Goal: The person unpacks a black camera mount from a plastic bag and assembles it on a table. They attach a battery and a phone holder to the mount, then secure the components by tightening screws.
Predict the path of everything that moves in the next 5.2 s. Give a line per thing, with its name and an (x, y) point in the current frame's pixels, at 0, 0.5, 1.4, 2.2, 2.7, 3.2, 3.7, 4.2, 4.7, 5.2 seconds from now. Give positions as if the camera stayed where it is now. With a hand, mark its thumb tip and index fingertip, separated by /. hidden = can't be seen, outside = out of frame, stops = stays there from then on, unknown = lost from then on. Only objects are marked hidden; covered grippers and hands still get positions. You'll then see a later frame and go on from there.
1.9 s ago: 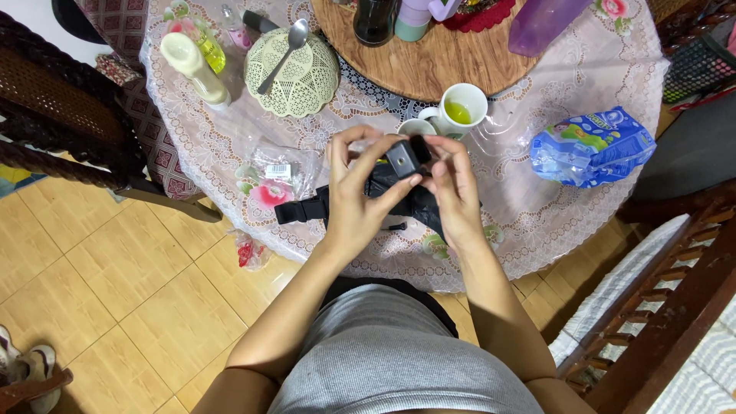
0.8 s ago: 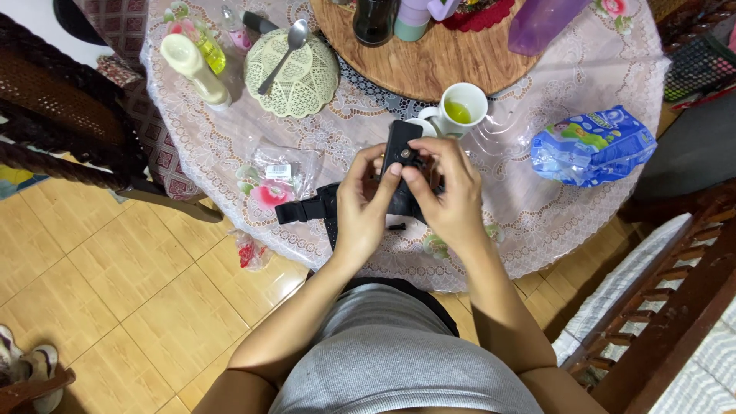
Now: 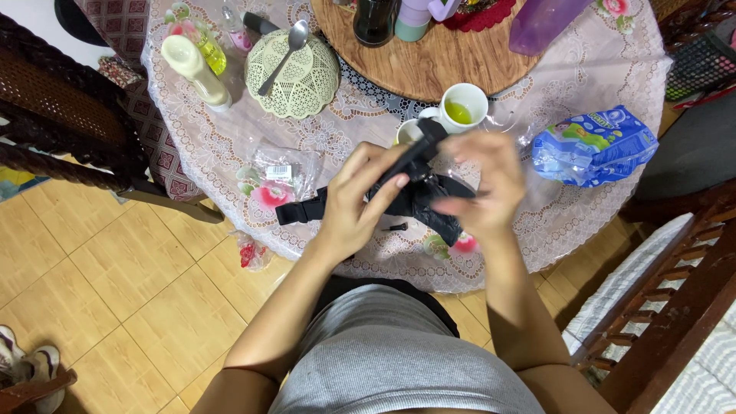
black phone holder clamp: (412, 155) (412, 180) (420, 182) (438, 183) (464, 179) (470, 184) (448, 192) (475, 198) (496, 206) (481, 198)
left hand: (404, 178)/(405, 147) (374, 205)/(391, 190) (388, 208)/(393, 200) (446, 191)/(451, 189) (464, 201)/(470, 199) (467, 208)/(475, 197) (453, 203)/(460, 199) (478, 217)/(482, 220) (491, 232)/(495, 239) (478, 221)/(476, 211)
right hand: (431, 198)/(450, 141) (431, 179)/(424, 147) (440, 185)/(439, 151) (447, 162)/(452, 143) (479, 132)/(491, 125) (484, 141)/(495, 137) (456, 163)/(466, 152) (501, 152)/(510, 144) (524, 152)/(544, 146) (507, 169)/(528, 158)

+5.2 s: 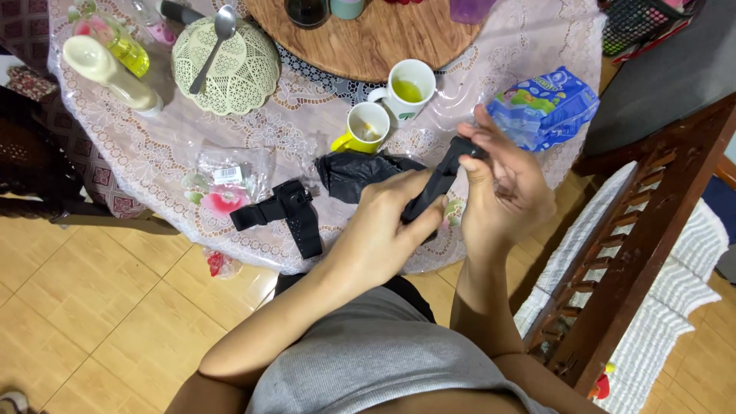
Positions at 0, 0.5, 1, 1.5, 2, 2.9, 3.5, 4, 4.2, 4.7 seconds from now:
black phone holder clamp: (442, 182) (416, 181) (408, 170) (370, 202) (368, 223) (374, 227) (348, 201) (347, 209) (344, 213) (340, 227)
left hand: (440, 206)/(437, 196) (421, 196)/(423, 154) (405, 195)/(393, 143) (367, 221)/(366, 181) (353, 237)/(354, 204) (367, 238)/(367, 205) (356, 233)/(348, 166) (338, 190)/(339, 176) (332, 178)/(339, 167) (337, 182)/(344, 196)
right hand: (464, 148)/(484, 135) (431, 177)/(447, 156) (412, 191)/(428, 136) (370, 222)/(376, 183) (379, 246)/(392, 209) (376, 248)/(392, 207) (376, 220)/(380, 178) (347, 220)/(353, 185) (354, 216)/(346, 195) (353, 220)/(340, 208)

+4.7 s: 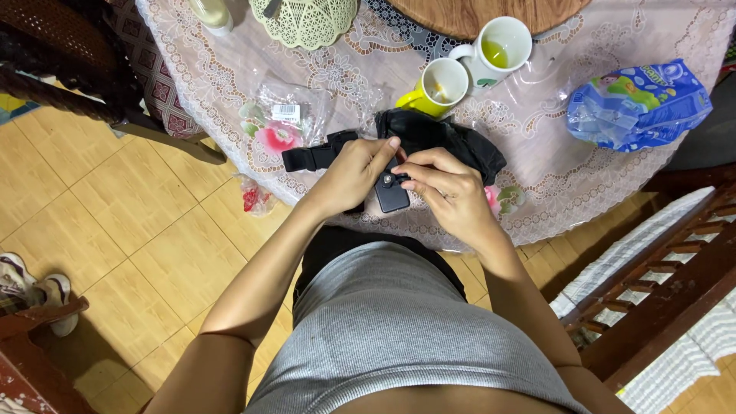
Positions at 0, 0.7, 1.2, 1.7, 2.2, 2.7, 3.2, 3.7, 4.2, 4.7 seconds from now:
black phone holder clamp: (391, 187) (427, 165) (440, 179) (455, 178) (409, 188) (404, 173) (420, 156) (435, 133) (438, 115) (456, 103)
black camera mount with straps: (323, 153) (323, 153) (339, 154) (365, 148) (371, 152) (361, 164) (381, 155) (398, 151) (405, 146) (416, 146)
left hand: (397, 140)/(399, 157) (312, 119)/(318, 114) (346, 159)/(320, 138) (350, 138)/(337, 151) (352, 150)/(339, 116) (349, 159)/(346, 135) (368, 156)/(369, 133) (382, 155)/(382, 128) (387, 158)/(395, 125) (402, 152)/(402, 121)
right hand: (406, 182)/(397, 166) (436, 161)/(435, 146) (446, 178)/(447, 166) (464, 168)/(465, 164) (406, 187)/(407, 175) (418, 169)/(418, 163) (442, 152)/(429, 131) (454, 147)/(448, 119) (439, 145)/(447, 124) (453, 149)/(497, 128)

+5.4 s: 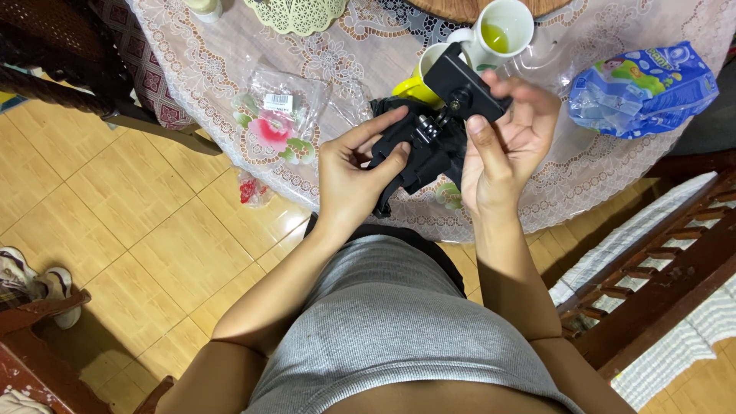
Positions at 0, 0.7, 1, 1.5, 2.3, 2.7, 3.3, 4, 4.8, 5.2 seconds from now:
black phone holder clamp: (465, 89) (440, 92) (418, 122) (420, 103) (400, 107) (351, 97) (251, 212) (105, 275) outside outside
black camera mount with straps: (413, 149) (400, 133) (399, 158) (403, 148) (390, 157) (352, 154) (261, 262) (140, 323) outside outside
black thumb screw: (412, 173) (412, 173) (412, 173) (412, 173) (412, 173) (396, 207) (379, 243) (240, 242) outside outside
left hand: (407, 149)/(403, 108) (410, 125)/(384, 83) (381, 128)/(383, 119) (395, 142)/(386, 78) (360, 93)/(382, 101) (305, 92)/(349, 98) (203, 211)/(254, 210) (41, 296)/(116, 270) outside outside
right hand: (469, 121)/(512, 92) (441, 129)/(468, 86) (424, 148)/(444, 126) (427, 127)/(446, 97) (448, 118)/(445, 88) (416, 204)/(416, 189) (378, 253)/(381, 237) (239, 261)/(241, 241) outside outside

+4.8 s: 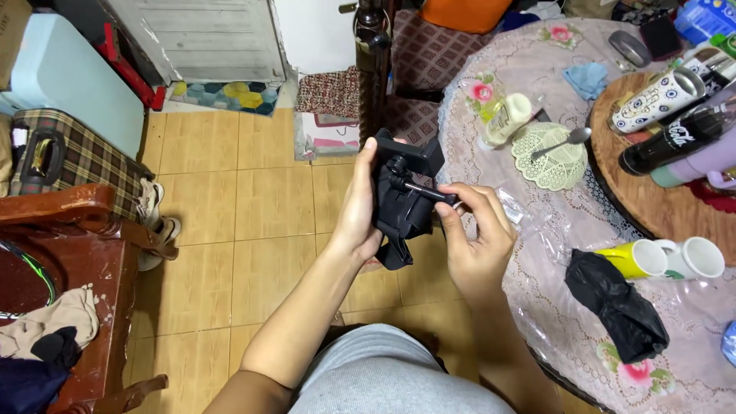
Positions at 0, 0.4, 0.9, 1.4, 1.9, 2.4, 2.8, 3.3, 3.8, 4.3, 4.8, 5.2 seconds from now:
black phone holder clamp: (407, 154) (414, 162) (425, 173) (422, 174) (427, 178) (422, 180) (431, 187) (429, 189) (439, 192) (434, 190) (465, 210) (475, 208)
black camera mount with straps: (400, 210) (405, 206) (419, 216) (419, 217) (421, 223) (418, 223) (424, 229) (422, 230) (434, 235) (431, 232) (455, 253) (457, 255)
black thumb screw: (432, 193) (432, 191) (447, 196) (445, 200) (447, 209) (443, 207) (446, 214) (444, 215) (462, 214) (455, 220) (483, 240) (486, 243)
left hand: (368, 142)/(403, 146) (378, 151)/(398, 146) (394, 168)/(412, 163) (390, 169)/(409, 164) (394, 174)/(414, 167) (389, 172)/(410, 171) (399, 177)/(419, 176) (396, 179)/(416, 177) (405, 184)/(427, 181) (403, 182)/(422, 181) (430, 194)/(454, 200) (442, 194)/(470, 212)
right hand: (441, 205)/(448, 190) (444, 201)/(452, 185) (454, 209)/(473, 193) (454, 214)/(471, 195) (445, 216)/(451, 205) (450, 219)/(449, 201) (466, 208)/(464, 230) (465, 213)/(462, 239) (467, 218)/(479, 212) (469, 229)/(472, 219) (478, 224)/(476, 225) (485, 245)/(479, 225)

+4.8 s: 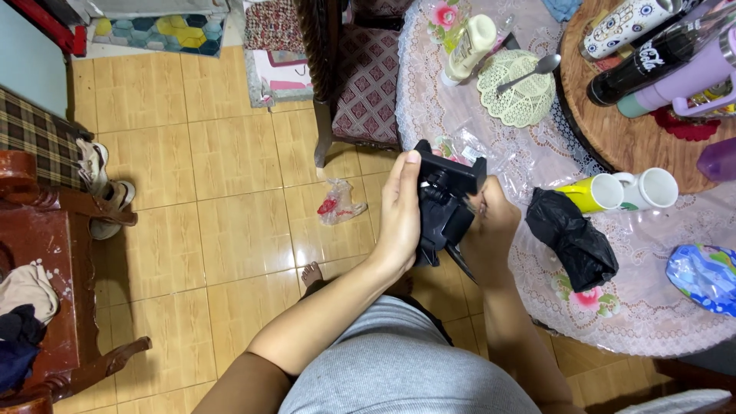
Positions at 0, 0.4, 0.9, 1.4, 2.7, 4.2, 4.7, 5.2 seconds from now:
black camera mount with straps: (440, 220) (441, 219) (437, 216) (424, 214) (413, 208) (411, 197) (412, 201) (416, 205)
black thumb screw: (469, 204) (472, 205) (529, 216) (477, 193) (485, 186) (491, 209) (496, 211) (506, 202)
left hand: (411, 156)/(437, 160) (423, 153)/(453, 171) (424, 151)/(457, 175) (416, 149)/(442, 170) (426, 213)/(440, 153) (420, 215)/(442, 164) (430, 212)/(429, 142) (434, 216)/(436, 145)
right hand: (464, 186)/(461, 186) (471, 207)/(464, 186) (503, 196)/(512, 198) (451, 176)/(448, 162) (466, 165)/(463, 156) (475, 184)/(464, 178) (480, 186)/(470, 169) (486, 180)/(476, 159)

